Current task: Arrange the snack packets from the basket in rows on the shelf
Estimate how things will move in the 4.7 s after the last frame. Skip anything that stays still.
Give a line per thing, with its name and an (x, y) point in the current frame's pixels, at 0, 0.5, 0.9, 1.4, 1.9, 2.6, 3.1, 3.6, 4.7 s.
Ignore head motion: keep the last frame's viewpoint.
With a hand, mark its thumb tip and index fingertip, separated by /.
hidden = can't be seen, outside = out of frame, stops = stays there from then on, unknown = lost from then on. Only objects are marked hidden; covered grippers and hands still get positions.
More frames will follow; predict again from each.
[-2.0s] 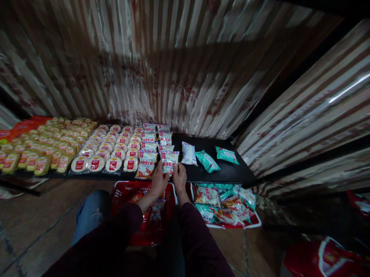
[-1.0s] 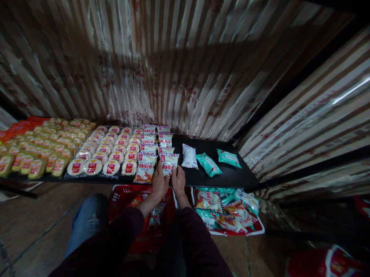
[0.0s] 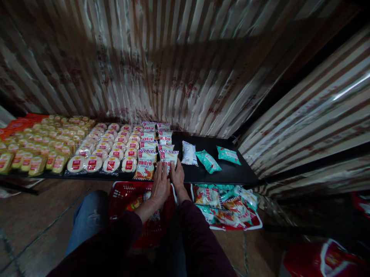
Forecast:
left hand: (166, 180)/(166, 165) (164, 187)/(168, 173) (166, 182)/(167, 167) (168, 173)/(160, 159) (168, 171)/(162, 156) (167, 172)/(160, 160) (166, 174)/(161, 162) (163, 181)/(162, 167) (151, 177)/(147, 165)

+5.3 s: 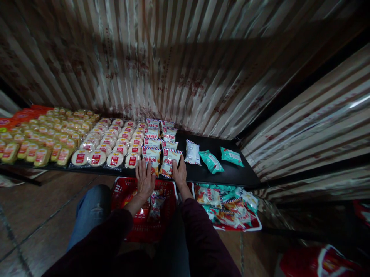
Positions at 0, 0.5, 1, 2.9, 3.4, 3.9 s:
white and orange snack packet with striped edges: (154, 209) (154, 209) (154, 209) (156, 200) (156, 199) (153, 200)
right hand: (175, 161)/(181, 155) (173, 166)/(183, 157) (173, 169)/(180, 159) (151, 201)/(151, 200) (154, 202)/(158, 196) (151, 201)/(154, 198)

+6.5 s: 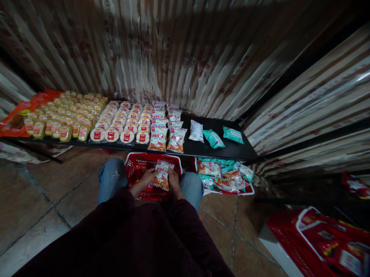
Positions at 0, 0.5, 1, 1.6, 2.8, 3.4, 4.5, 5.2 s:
white and orange snack packet with striped edges: (162, 175) (157, 172) (159, 173) (159, 170) (157, 178) (158, 177) (157, 177) (154, 175)

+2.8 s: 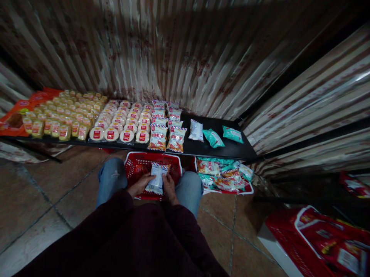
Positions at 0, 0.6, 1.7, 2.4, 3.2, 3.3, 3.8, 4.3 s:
right hand: (164, 174)/(162, 173) (165, 174)/(165, 172) (165, 174)/(165, 172) (159, 179)/(161, 172) (156, 178)/(160, 171) (157, 178)/(160, 172) stops

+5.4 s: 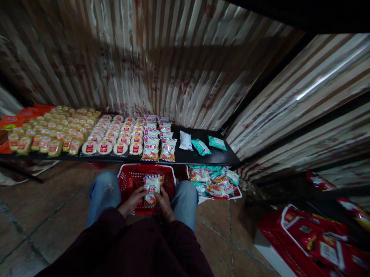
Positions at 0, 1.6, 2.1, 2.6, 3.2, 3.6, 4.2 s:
white and orange snack packet with striped edges: (151, 190) (152, 193) (155, 191) (161, 192) (162, 196) (169, 187) (183, 169)
left hand: (150, 191)/(150, 188) (151, 192)/(151, 191) (154, 190)/(152, 189) (159, 193)/(158, 191) (161, 195)/(159, 193) (170, 186)/(167, 183) (182, 164)/(180, 165)
right hand: (155, 193)/(154, 185) (155, 193)/(154, 187) (159, 190)/(157, 185) (164, 191)/(161, 187) (166, 196)/(164, 190) (174, 188)/(172, 183) (189, 169)/(185, 166)

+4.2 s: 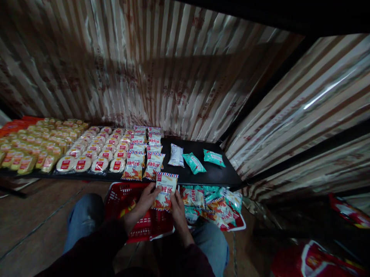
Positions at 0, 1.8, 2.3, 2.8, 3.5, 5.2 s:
white and orange snack packet with striped edges: (165, 192) (174, 155) (174, 149) (175, 145) (174, 138) (168, 135)
left hand: (162, 186)/(162, 187) (172, 155)/(172, 153) (173, 150)/(173, 146) (176, 147)/(174, 142) (176, 143)/(175, 139) (172, 138)/(172, 141)
right hand: (172, 192)/(169, 187) (178, 155)/(176, 152) (179, 149)/(177, 147) (179, 144)/(178, 145) (178, 139)/(176, 139) (170, 137)/(171, 135)

